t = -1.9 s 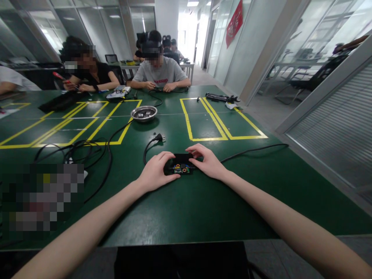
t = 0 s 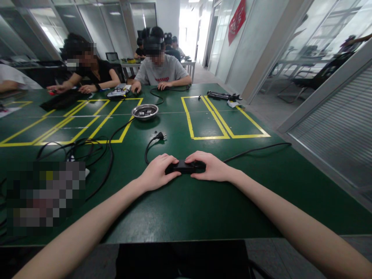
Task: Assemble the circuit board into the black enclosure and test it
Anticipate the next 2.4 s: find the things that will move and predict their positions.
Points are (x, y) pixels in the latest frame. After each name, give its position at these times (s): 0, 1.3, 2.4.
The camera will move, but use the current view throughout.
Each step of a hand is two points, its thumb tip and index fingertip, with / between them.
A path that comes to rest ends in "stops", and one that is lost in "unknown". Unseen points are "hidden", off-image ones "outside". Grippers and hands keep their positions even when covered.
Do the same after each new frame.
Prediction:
left hand: (179, 174)/(177, 167) (183, 173)/(182, 160) (181, 169)/(178, 163)
right hand: (193, 176)/(186, 166) (185, 171)/(183, 162) (184, 170)/(180, 163)

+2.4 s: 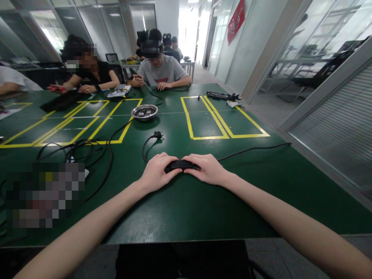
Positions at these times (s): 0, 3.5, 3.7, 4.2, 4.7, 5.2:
circuit board with black power cord: hidden hidden (213, 142) (184, 176) (182, 170) (181, 167)
black enclosure lid: (181, 164) hidden hidden (180, 165) (177, 156) (178, 156)
black enclosure base: (181, 168) hidden (209, 145) (185, 182) stops
left hand: (180, 170)/(178, 163) (176, 172)/(183, 162) (177, 172)/(183, 163) (180, 180)/(180, 174) (177, 173)/(177, 169) (176, 171)/(175, 165)

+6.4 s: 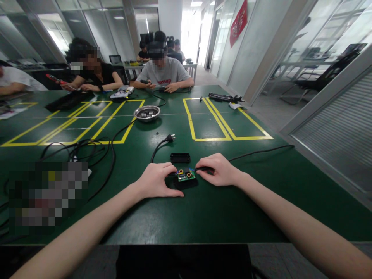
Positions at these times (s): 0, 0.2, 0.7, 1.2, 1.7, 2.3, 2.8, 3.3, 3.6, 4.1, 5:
black enclosure lid: (180, 157) (180, 157) (180, 157) (180, 157) (180, 157) (180, 157) (181, 162) (184, 165) (184, 164) (183, 168) (186, 174)
left hand: (182, 195)/(175, 176) (179, 187)/(173, 176) (177, 182)/(173, 173) (170, 165)/(170, 170) (171, 166)/(170, 169) (171, 164)/(174, 160) (180, 184)/(179, 169) (179, 183)/(178, 171) (179, 181)/(179, 162) (179, 182)/(181, 165) (180, 182)/(178, 175)
right hand: (197, 172)/(197, 173) (197, 175)/(197, 177) (195, 174)/(196, 176) (193, 168)/(201, 175) (193, 168)/(194, 170) (193, 165)/(189, 159) (191, 167)/(188, 168) (195, 169)/(187, 159) (194, 167)/(186, 162) (195, 172)/(188, 168) (193, 185)/(187, 174)

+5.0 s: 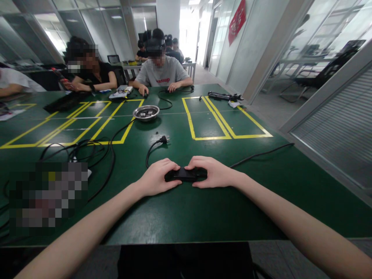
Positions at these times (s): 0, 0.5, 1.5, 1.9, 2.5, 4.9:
black enclosure lid: (186, 173) (185, 169) (181, 168) (183, 169) (182, 169) (252, 129)
black enclosure base: (186, 178) (185, 174) (182, 173) (183, 174) (181, 172) (244, 138)
left hand: (181, 181)/(178, 174) (182, 176)/(180, 169) (183, 174)/(179, 172) (182, 175)/(175, 171) (182, 175)/(181, 166) (174, 168)/(177, 161)
right hand: (194, 184)/(187, 173) (189, 176)/(181, 167) (189, 170)/(175, 165) (187, 177)/(179, 166) (184, 174)/(183, 167) unknown

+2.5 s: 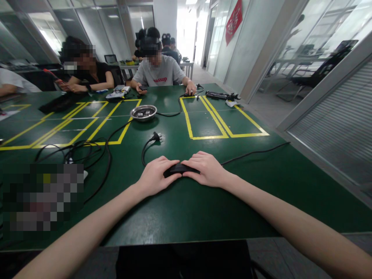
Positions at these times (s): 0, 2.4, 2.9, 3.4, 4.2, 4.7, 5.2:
circuit board with black power cord: hidden (244, 134) (250, 131) (241, 134) (185, 175) stops
black enclosure lid: (180, 168) (249, 128) hidden hidden (181, 167) (178, 162) (178, 163)
black enclosure base: (180, 172) (242, 137) (241, 134) (235, 136) (184, 193) stops
left hand: (181, 174)/(179, 165) (172, 168)/(176, 161) (173, 169)/(176, 163) (173, 169)/(177, 166) (181, 189)/(181, 170) (180, 189)/(182, 167) (179, 192)/(182, 166)

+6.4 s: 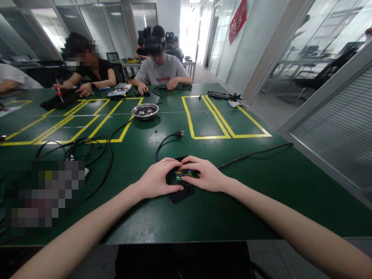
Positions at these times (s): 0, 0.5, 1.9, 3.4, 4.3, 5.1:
circuit board with black power cord: (184, 175) (185, 173) (181, 164) (181, 168) (180, 168) (180, 165)
black enclosure base: (181, 194) (181, 194) (181, 194) (182, 173) stops
left hand: (181, 188)/(183, 166) (174, 171)/(175, 169) (171, 161)/(172, 165) (176, 174)/(174, 167) (167, 168)/(168, 171) (176, 173)/(176, 158)
right hand: (183, 178)/(179, 173) (182, 178)/(177, 169) (194, 164)/(192, 162) (191, 167)/(190, 167) (192, 166)/(188, 169) (188, 160)/(182, 155)

